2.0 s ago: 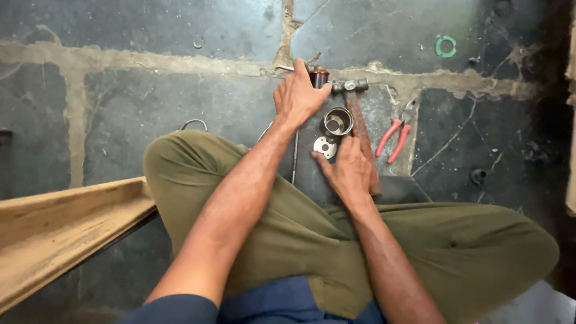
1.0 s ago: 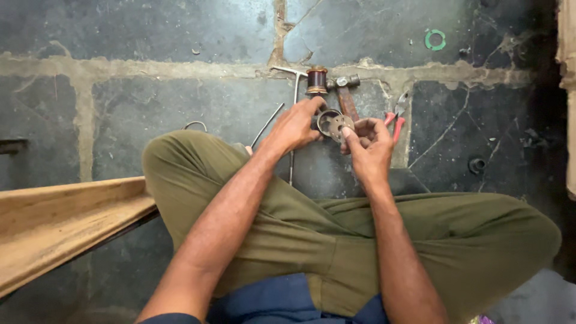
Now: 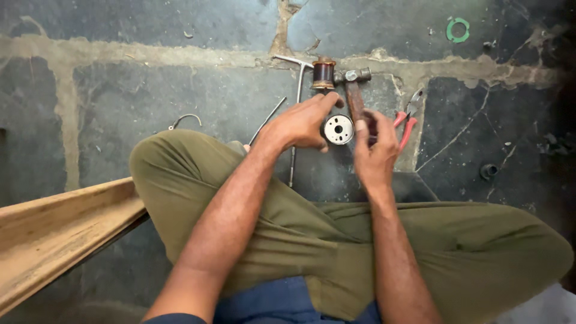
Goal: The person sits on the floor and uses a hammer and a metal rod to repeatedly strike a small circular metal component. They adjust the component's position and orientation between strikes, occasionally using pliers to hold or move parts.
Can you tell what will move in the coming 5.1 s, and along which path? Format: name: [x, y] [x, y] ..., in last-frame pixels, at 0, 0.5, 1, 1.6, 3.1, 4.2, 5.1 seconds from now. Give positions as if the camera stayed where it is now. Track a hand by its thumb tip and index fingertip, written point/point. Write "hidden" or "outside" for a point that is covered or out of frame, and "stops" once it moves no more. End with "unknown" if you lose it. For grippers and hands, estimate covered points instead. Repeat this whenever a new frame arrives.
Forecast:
round metal disc with holes: [338, 130] [337, 125] [338, 123] [336, 124] [331, 124] [331, 117] [330, 118]
cylindrical metal cup housing: [335, 131] [334, 125] [335, 123] [333, 125] [328, 124] [328, 118] [328, 118]
wooden-handled ball-peen hammer: [357, 112] [362, 122] [417, 139] [431, 155] [372, 168] [367, 167] [372, 160]
left hand: [325, 150]/[338, 104] [328, 134]/[341, 110] [339, 124]/[321, 110] [337, 123]/[319, 114] [331, 123]/[312, 120] [332, 117]/[322, 108] [330, 118]/[322, 105]
right hand: [361, 126]/[368, 114] [358, 149]/[376, 130] [404, 158]/[393, 158] [411, 176]/[409, 158] [379, 171]/[384, 153] [366, 177]/[372, 151] [380, 160]/[388, 138]

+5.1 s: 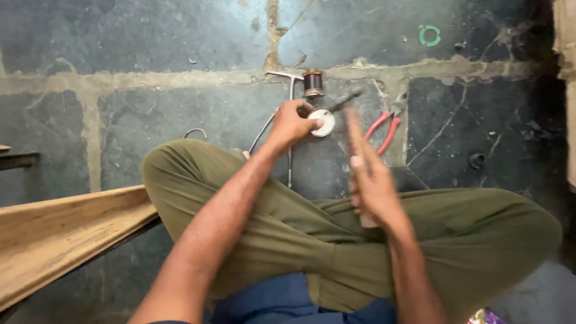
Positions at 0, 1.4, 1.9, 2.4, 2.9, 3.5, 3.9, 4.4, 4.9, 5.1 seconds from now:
round metal disc with holes: [321, 122] [325, 121] [324, 121] [333, 118] [328, 120] [327, 121] [323, 122] [331, 116] stops
cylindrical metal cup housing: [320, 123] [323, 121] [322, 121] [331, 119] [326, 121] [324, 122] [321, 123] [329, 116] stops
wooden-handled ball-peen hammer: [357, 153] [436, 136] [418, 137] [386, 151] [360, 159] [375, 152] [353, 154] [410, 149] [393, 148] [401, 148]
left hand: [321, 123]/[313, 111] [326, 124]/[321, 110] [326, 124]/[321, 109] [332, 120]/[328, 104] [327, 123]/[323, 110] [327, 123]/[320, 112] [324, 124]/[322, 113] [330, 120]/[322, 106] stops
right hand: [365, 152]/[372, 133] [420, 154]/[436, 136] [392, 150]/[411, 126] [387, 158]/[387, 140] [356, 168]/[364, 146] [374, 160]/[376, 142] [352, 166]/[362, 141] [403, 164]/[420, 144] [379, 168]/[400, 147] [380, 169]/[407, 148]

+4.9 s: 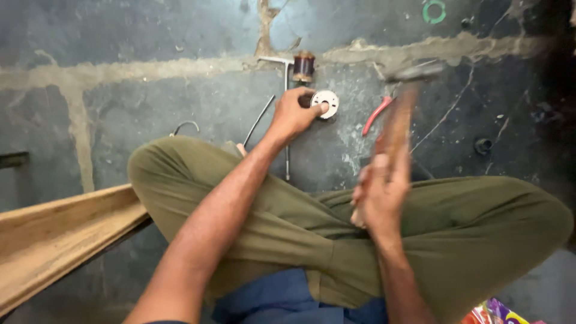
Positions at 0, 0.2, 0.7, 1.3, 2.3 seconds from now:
wooden-handled ball-peen hammer: [394, 137] [403, 137] [393, 134] [355, 150] [354, 148]
right hand: [379, 160]/[401, 135] [380, 160]/[409, 137] [377, 152]/[402, 125] [353, 161]/[366, 138] [352, 161]/[373, 131]

